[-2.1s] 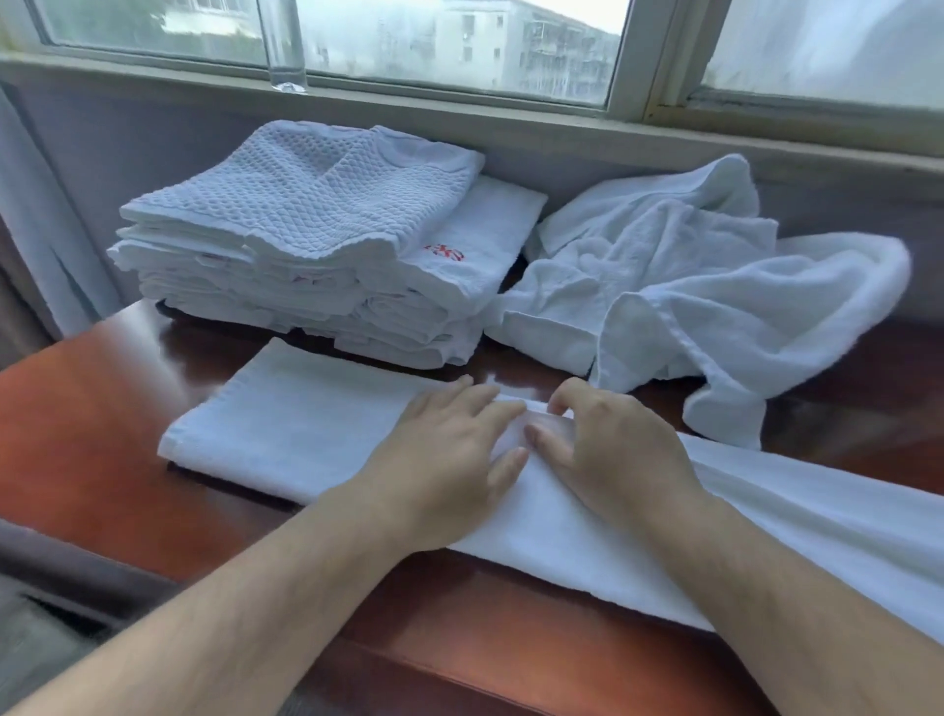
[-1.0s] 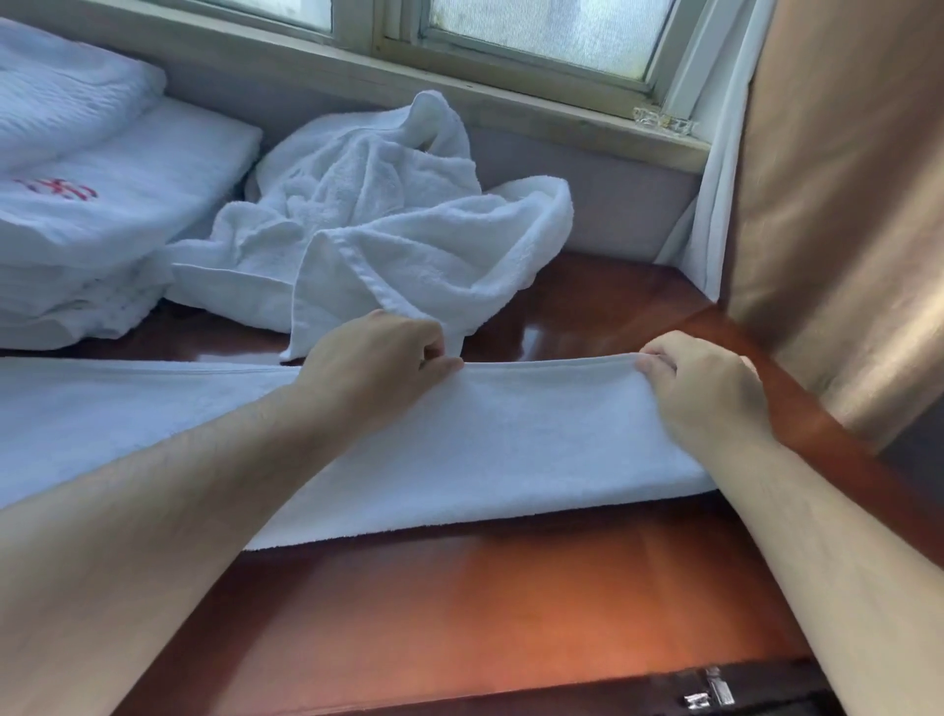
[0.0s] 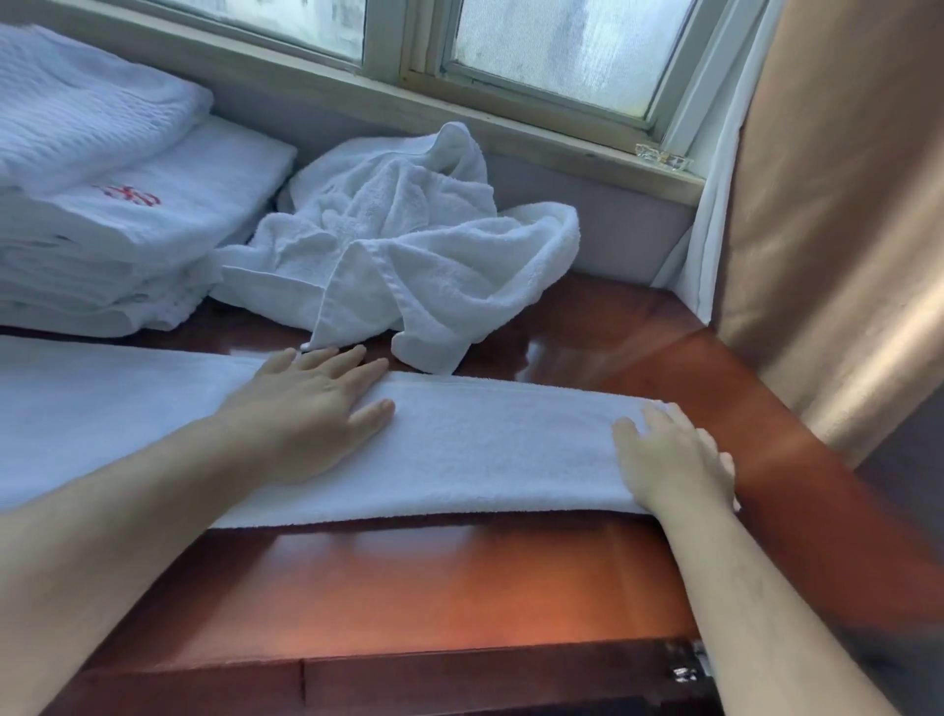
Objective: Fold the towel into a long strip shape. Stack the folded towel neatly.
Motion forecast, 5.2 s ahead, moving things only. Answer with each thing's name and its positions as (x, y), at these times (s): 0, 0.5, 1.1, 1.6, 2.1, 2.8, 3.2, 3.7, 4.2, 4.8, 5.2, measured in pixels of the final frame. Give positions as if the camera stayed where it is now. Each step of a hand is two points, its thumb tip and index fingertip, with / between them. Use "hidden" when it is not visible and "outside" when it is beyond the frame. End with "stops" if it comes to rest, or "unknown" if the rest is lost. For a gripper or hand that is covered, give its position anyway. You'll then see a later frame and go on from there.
white towel with blue flower logo: (221, 428) (267, 435) (251, 432) (303, 473) (256, 406) (176, 402) (147, 438) (173, 442) (28, 247) (149, 215) (223, 266)
left hand: (388, 397)/(387, 351) (514, 499)/(523, 424) (512, 500)/(522, 432) (388, 295)/(435, 364) (97, 308)/(113, 321) outside (52, 407)/(94, 341) (80, 412)/(98, 344) outside outside/(125, 66) (163, 298)/(209, 247)
right hand: (631, 422)/(639, 410) (729, 486)/(731, 511) (669, 429)/(667, 413) (579, 324)/(564, 340) (116, 443)/(116, 431) outside (200, 407)/(245, 354) (310, 394)/(349, 407) (27, 16)/outside (224, 8)/(195, 78) (283, 147)/(262, 124)

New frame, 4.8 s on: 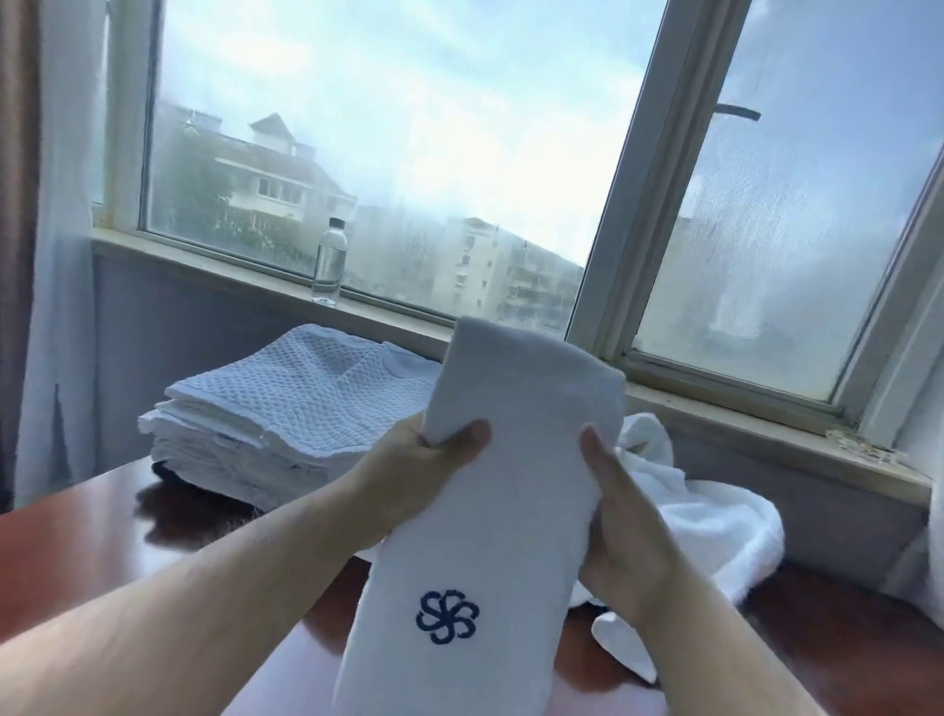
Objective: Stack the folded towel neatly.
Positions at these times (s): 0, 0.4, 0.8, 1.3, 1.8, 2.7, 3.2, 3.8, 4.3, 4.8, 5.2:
white towel with blue flower logo: (494, 531) (499, 548) (500, 435) (464, 454) (455, 459) (456, 450) stops
white towel with red flower logo: (708, 546) (708, 546) (708, 546) (708, 546) (708, 546) (708, 546) (708, 546) (710, 554) (713, 582) (690, 586) (680, 628)
left hand: (491, 422)/(495, 436) (465, 574)/(493, 531) (468, 416)/(474, 372) (443, 431)/(463, 417) (437, 442)/(443, 406) (437, 427)/(438, 407) (570, 520)/(581, 511) (674, 599)/(657, 526) (646, 628)/(641, 545) (638, 547)/(633, 519) (571, 490)/(615, 521)
right hand: (572, 428)/(524, 437) (548, 460)/(542, 449) (549, 352)/(543, 343) (492, 425)/(481, 432) (452, 383)/(458, 373) (487, 441)/(498, 427) (637, 527)/(626, 516) (690, 565)/(722, 543) (749, 587)/(802, 591) (733, 550)/(716, 542) (668, 533)/(660, 564)

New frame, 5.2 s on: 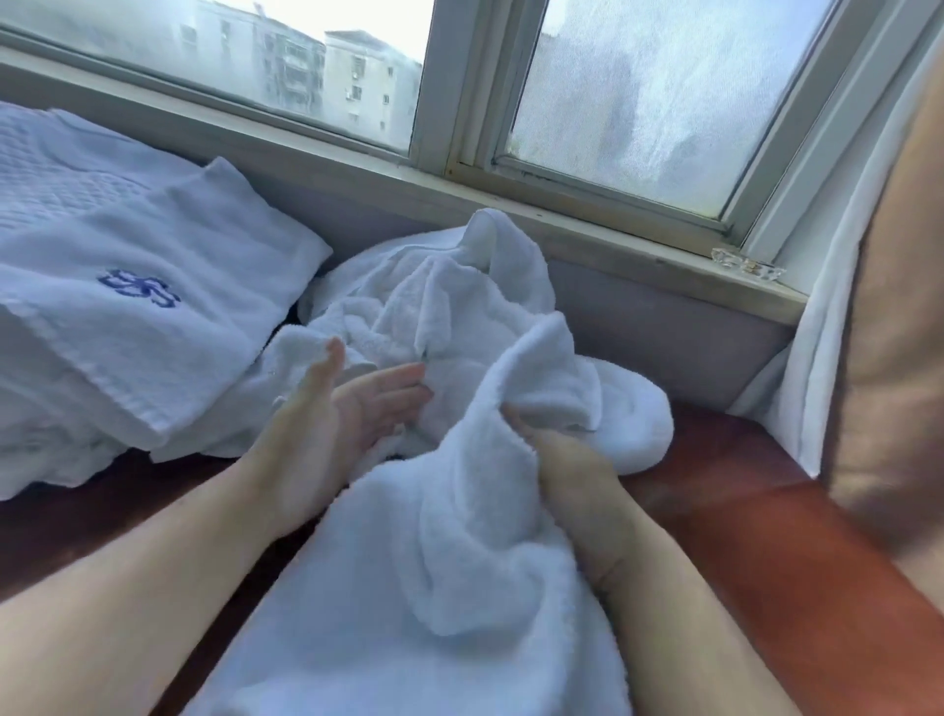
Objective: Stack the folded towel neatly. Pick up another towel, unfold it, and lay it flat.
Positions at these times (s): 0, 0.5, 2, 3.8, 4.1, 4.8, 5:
white towel with red flower logo: (465, 554) (505, 552) hidden (449, 709) (490, 694) outside outside
left hand: (355, 338)/(433, 377) (482, 412)/(522, 411) unknown
right hand: (484, 390)/(466, 439) (582, 392)/(568, 395) unknown

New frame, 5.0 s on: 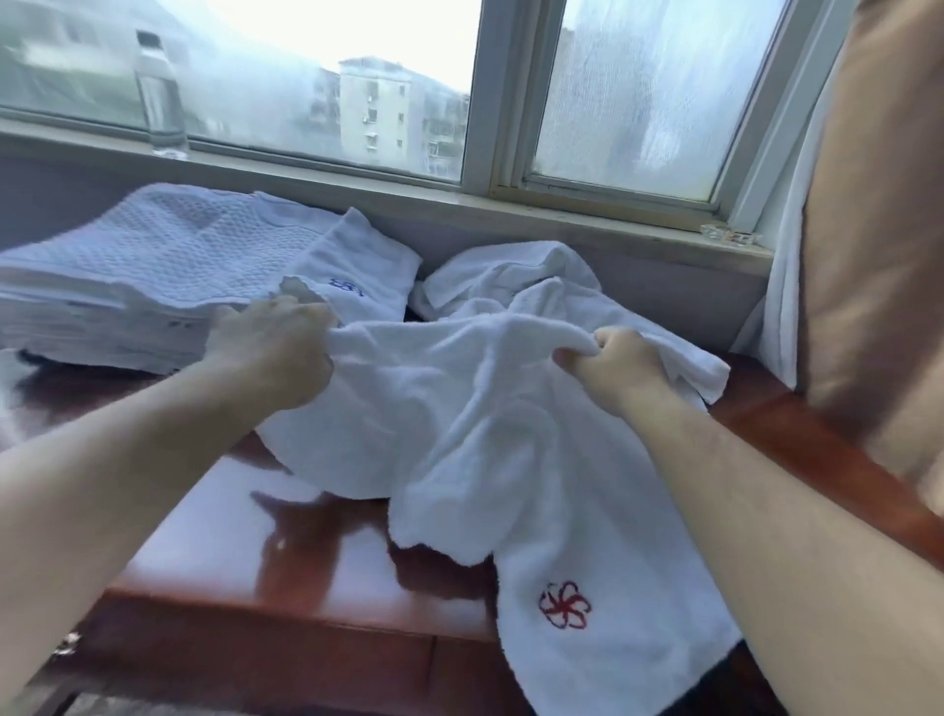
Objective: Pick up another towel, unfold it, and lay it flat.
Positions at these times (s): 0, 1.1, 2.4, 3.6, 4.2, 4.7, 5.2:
white towel with red flower logo: (494, 443) (520, 316) (547, 528) (529, 513) (562, 487) (557, 482) (574, 489)
left hand: (319, 349)/(333, 333) (425, 317)/(445, 284) (550, 485)/(562, 453) (323, 403)/(328, 403) (411, 393)/(412, 406) (380, 400)/(403, 373) (304, 385)/(343, 360)
right hand: (560, 348)/(585, 372) (654, 325)/(663, 305) (735, 528)/(732, 509) (439, 448)/(448, 456) (472, 469)/(443, 407) (483, 459)/(456, 398) (463, 449)/(442, 407)

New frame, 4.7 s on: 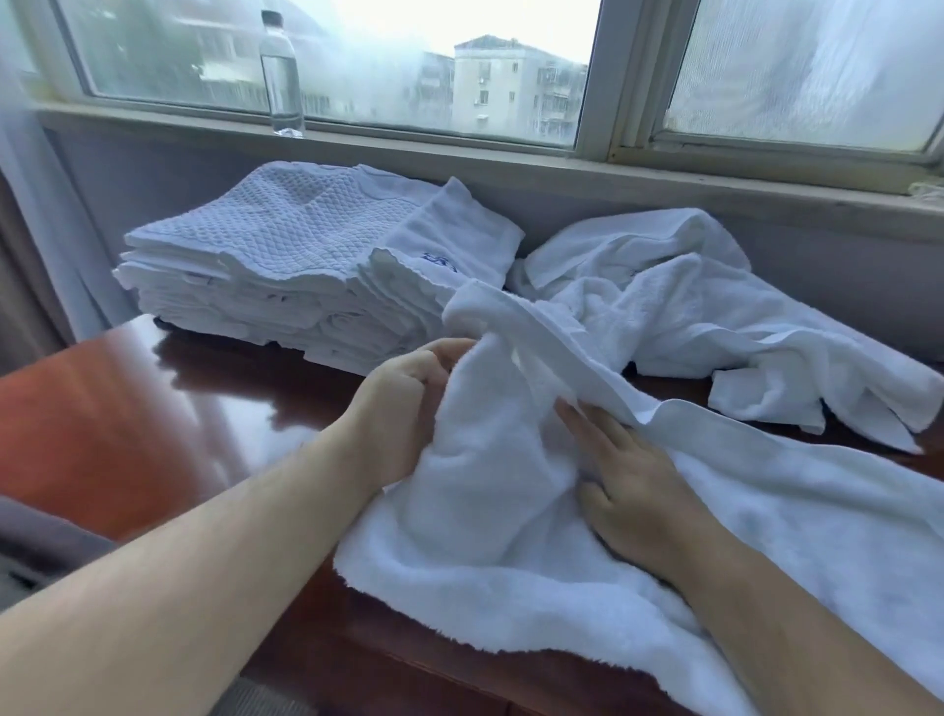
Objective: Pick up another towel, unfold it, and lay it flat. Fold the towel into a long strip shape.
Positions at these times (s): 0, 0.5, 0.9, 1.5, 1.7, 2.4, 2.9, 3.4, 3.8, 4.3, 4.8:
white towel with red flower logo: (679, 517) (700, 526) (612, 521) (612, 539) (611, 539) (602, 536) (604, 542) (606, 581) (638, 573) (655, 592) (677, 566)
left hand: (463, 394)/(491, 365) (384, 369)/(428, 343) (374, 327)/(353, 292) (453, 470)/(448, 415) (435, 444)/(447, 409) (677, 531)/(683, 476) outside/(833, 654) (785, 546)/(792, 519) (776, 524)/(741, 459) (756, 508)/(759, 457) (739, 462)/(731, 430)
right hand: (583, 475)/(554, 397) (559, 464)/(536, 407) (550, 440)/(560, 405) (517, 468)/(522, 425) (542, 469)/(545, 431) outside (915, 675)/(931, 612) (850, 568)/(863, 549) (929, 520)/outside (859, 505)/(861, 524) (914, 461)/outside

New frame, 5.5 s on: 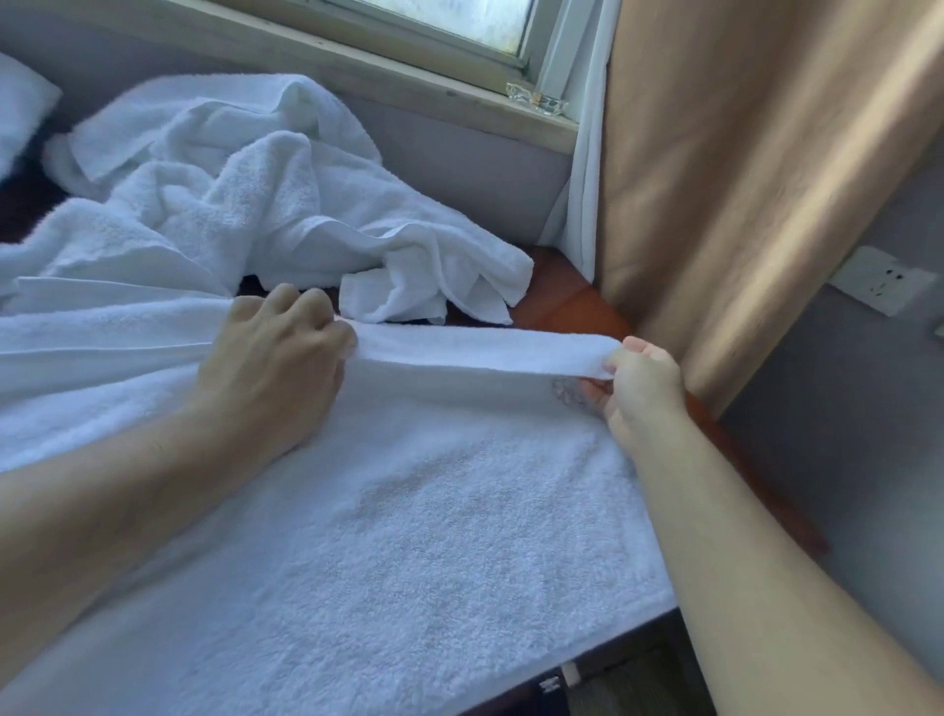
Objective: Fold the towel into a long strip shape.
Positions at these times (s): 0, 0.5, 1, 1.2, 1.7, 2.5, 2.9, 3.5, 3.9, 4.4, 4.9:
white towel with red flower logo: (325, 495) (313, 528) (314, 540) (314, 552) (330, 533) (249, 558) (205, 585) (227, 532) (212, 554) (206, 557) (181, 574)
left hand: (325, 352)/(337, 334) (333, 436)/(383, 418) (378, 450)/(398, 447) (370, 454)/(403, 454) (337, 436)/(383, 431) (207, 406)/(254, 386) outside outside outside outside outside
right hand: (605, 365)/(623, 338) (650, 380)/(667, 354) (658, 404)/(667, 355) (594, 368)/(592, 338) (539, 377)/(583, 363) (383, 410)/(415, 367) (375, 406)/(392, 376) outside outside outside outside

